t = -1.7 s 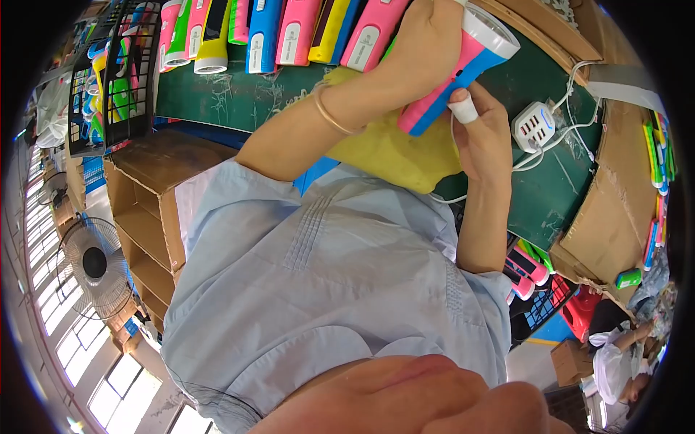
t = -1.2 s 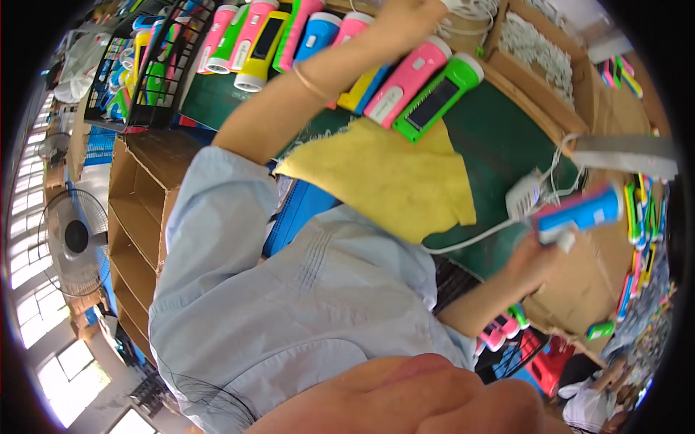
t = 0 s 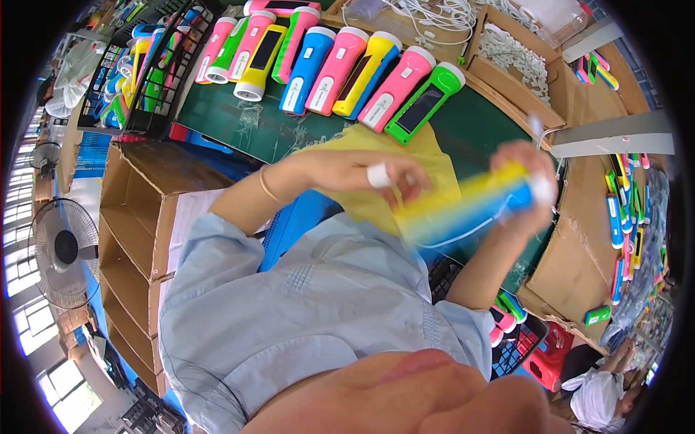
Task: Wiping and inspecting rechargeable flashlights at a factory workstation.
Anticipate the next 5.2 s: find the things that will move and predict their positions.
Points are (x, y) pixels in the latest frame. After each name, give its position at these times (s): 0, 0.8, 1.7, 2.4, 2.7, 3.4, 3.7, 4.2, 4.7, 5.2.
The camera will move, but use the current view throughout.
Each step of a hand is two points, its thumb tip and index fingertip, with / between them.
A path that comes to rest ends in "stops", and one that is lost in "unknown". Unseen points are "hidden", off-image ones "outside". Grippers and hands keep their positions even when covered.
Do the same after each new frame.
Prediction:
blue and yellow flashlight: (472, 206) (418, 168) (426, 143) (422, 243) (419, 231) (412, 167) (420, 168) (428, 167) (427, 164) (431, 155)
white USB charging cable: (521, 184) (493, 235) (500, 227) (486, 229) (488, 226) (504, 234) (511, 227) (508, 229) (507, 242) (488, 232)
left hand: (401, 178)/(423, 192) (440, 139)/(449, 152) (450, 106)/(452, 113) (418, 257)/(452, 222) (413, 263)/(448, 220) (435, 171)/(427, 151) (439, 188)/(457, 147) (440, 177)/(448, 127) (439, 181)/(438, 133) (430, 135)/(456, 110)
right hand: (535, 175)/(528, 155) (461, 195)/(462, 176) (446, 170)/(444, 158) (402, 212)/(420, 192) (405, 214)/(428, 193) (457, 200)/(444, 206) (475, 197)/(460, 204) (470, 194)/(457, 199) (449, 176)/(450, 182) (409, 193)/(428, 180)

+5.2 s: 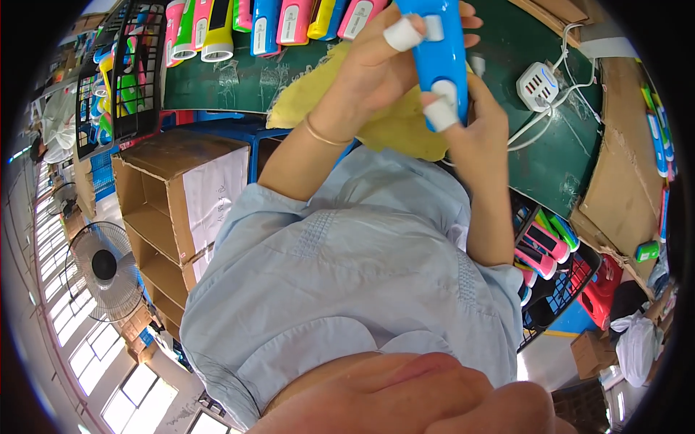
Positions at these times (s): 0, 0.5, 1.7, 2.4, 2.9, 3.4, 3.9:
blue and yellow flashlight: (440, 54) (618, 127) (653, 142) stops
pink and blue flashlight: hidden hidden (612, 197) (430, 73) (410, 9) (438, 26) (438, 48)
white USB charging cable: (531, 139) (570, 147) (568, 105) (551, 146) (504, 120) (517, 87) (551, 131)
white USB charging hub: (538, 86) (555, 102) (540, 81) stops
left hand: (417, 17)/outside outside (422, 56)/(478, 95) (441, 28)/(472, 51) outside outside outside
right hand: (422, 101)/(444, 83) (614, 140)/(619, 137) (596, 64)/(577, 57) (516, 99)/(523, 72) (518, 72)/(511, 62) (481, 50)/(484, 40) (474, 51)/(468, 38)

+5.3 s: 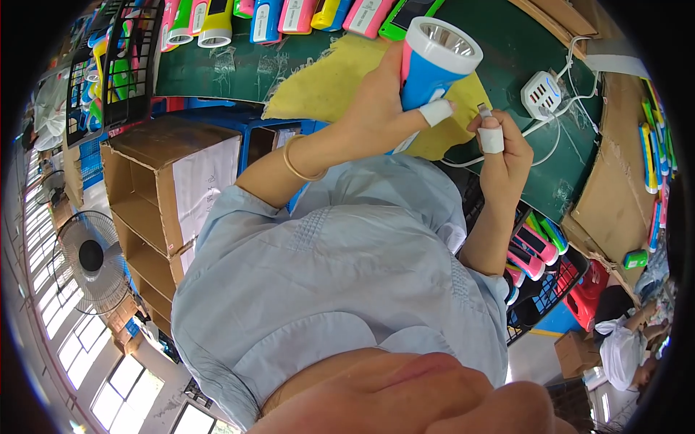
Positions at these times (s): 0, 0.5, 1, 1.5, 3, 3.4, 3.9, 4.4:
pink and blue flashlight: (427, 87) (438, 87) (334, 12) hidden hidden hidden hidden hidden
yellow and pink flashlight: hidden hidden hidden hidden (416, 80) (434, 71) (432, 121) (428, 129)
white USB charging cable: (548, 152) (552, 161) (552, 124) (562, 139) (547, 154) (535, 149) (555, 139) (554, 136)
left hand: (446, 116)/(424, 58) (456, 109)/(445, 48) (356, 6)/outside outside (441, 49)/(449, 63) (447, 21)/(475, 48) (463, 134)/(457, 99) (461, 149)/(453, 119)
right hand: (483, 121)/(473, 125) (467, 95)/(470, 106) (545, 129)/(532, 114) (529, 124)/(525, 98) (478, 91)/(471, 79) (458, 103)/(456, 93) (454, 55)/(458, 62) (445, 71)/(447, 72)

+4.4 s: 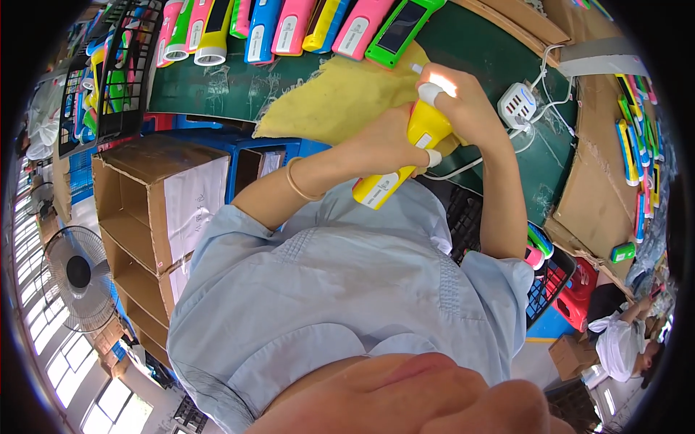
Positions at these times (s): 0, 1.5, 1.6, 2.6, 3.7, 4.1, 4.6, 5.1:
yellow and pink flashlight: (408, 146) (430, 69) (430, 73) (417, 150) (407, 101) (417, 97) (395, 77) (403, 86)
white USB charging cable: (528, 143) (530, 150) (531, 154) (500, 153) (522, 171) (532, 172) (479, 149) (505, 152)
left hand: (441, 163)/(432, 136) (438, 22)/(454, 30) (432, 27)/(452, 35) (415, 184)/(438, 125) (428, 115)/(408, 68) (436, 107)/(411, 49) (403, 33)/(403, 24) (353, 13)/(425, 46)
right hand: (423, 90)/(425, 92) (461, 100)/(461, 86) (458, 103)/(457, 88) (398, 145)/(415, 105) (433, 113)/(445, 129) (444, 108)/(447, 122) (491, 116)/(480, 85) (414, 109)/(415, 91)

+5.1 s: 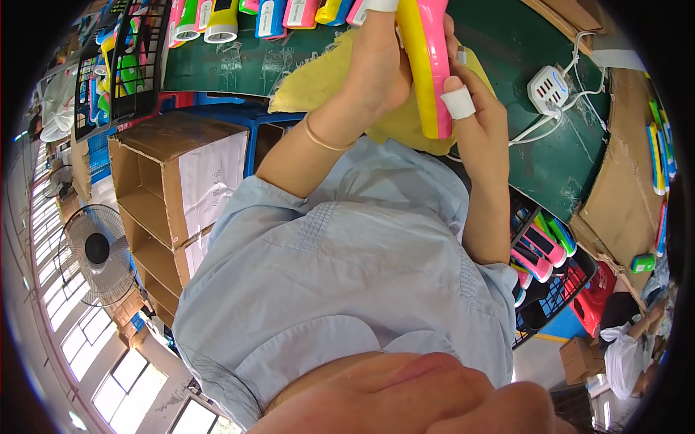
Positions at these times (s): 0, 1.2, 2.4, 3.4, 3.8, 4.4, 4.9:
yellow and pink flashlight: (430, 60) (648, 142) stops
green and pink flashlight: hidden hidden (430, 70) (446, 7) (432, 34) (428, 62) (422, 69)
white USB charging cable: (538, 137) (548, 152) (567, 137) (504, 108) (518, 124) (536, 135) (555, 140)
right hand: (439, 81)/(441, 63) (588, 108)/(579, 93) (528, 97)/(522, 59) (501, 60)/(500, 51) (449, 104)/(449, 84) (402, 115)/(447, 80) (490, 103)/(472, 110)

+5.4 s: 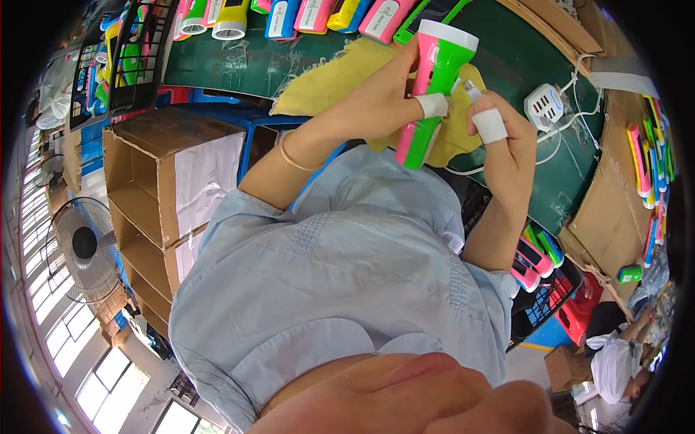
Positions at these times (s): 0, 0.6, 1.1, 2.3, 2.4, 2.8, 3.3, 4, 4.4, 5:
green and pink flashlight: (433, 94) (413, 63) hidden hidden hidden hidden hidden hidden hidden hidden
yellow and blue flashlight: hidden hidden hidden (480, 101) (556, 170) (442, 109) (453, 73) (441, 138) (436, 114) (424, 116)
white USB charging cable: (551, 153) (533, 147) (570, 127) (573, 136) (574, 106) (556, 154) (543, 158) (547, 141) (547, 142) (551, 154)
left hand: (450, 108)/(444, 57) (431, 84)/(404, 28) unknown
right hand: (476, 103)/(467, 120) (462, 95)/(458, 99) (566, 140)/(584, 121) (511, 70)/(518, 60) (607, 135)/(576, 96) (495, 89)/(505, 69) (499, 111)/(485, 100) (472, 70)/(456, 72) (463, 50)/(462, 47) (497, 106)/(503, 89)

